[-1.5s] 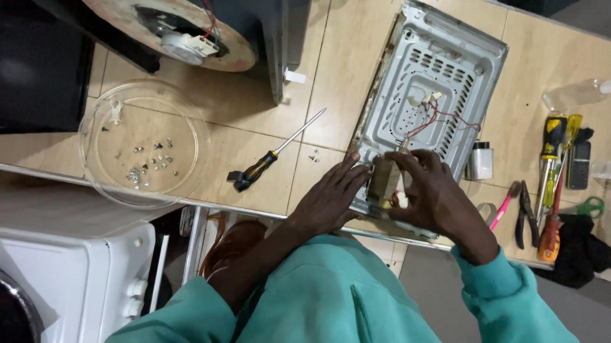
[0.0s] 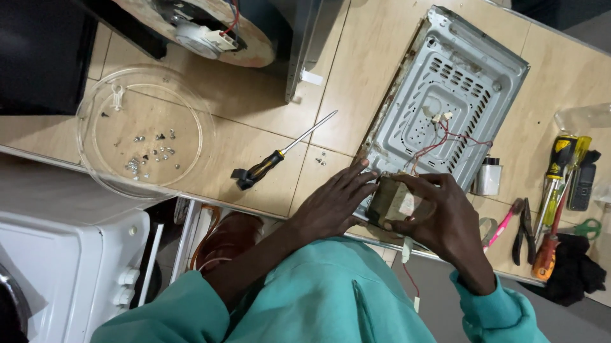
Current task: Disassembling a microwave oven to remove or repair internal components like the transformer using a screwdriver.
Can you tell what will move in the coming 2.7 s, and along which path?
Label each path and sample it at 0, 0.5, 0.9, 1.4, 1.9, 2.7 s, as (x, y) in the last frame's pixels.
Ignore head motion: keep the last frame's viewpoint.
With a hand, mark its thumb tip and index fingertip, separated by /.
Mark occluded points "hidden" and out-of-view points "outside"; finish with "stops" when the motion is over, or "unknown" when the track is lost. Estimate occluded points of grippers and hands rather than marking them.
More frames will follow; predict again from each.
microwave transformer with wires: (396, 203) (398, 202) (397, 202) (398, 203) (400, 202) (411, 197)
right hand: (393, 230)/(398, 178) (391, 227)/(400, 177) (394, 228)/(400, 178) (391, 226)/(403, 178) (391, 225)/(407, 179) (394, 197)/(432, 178)

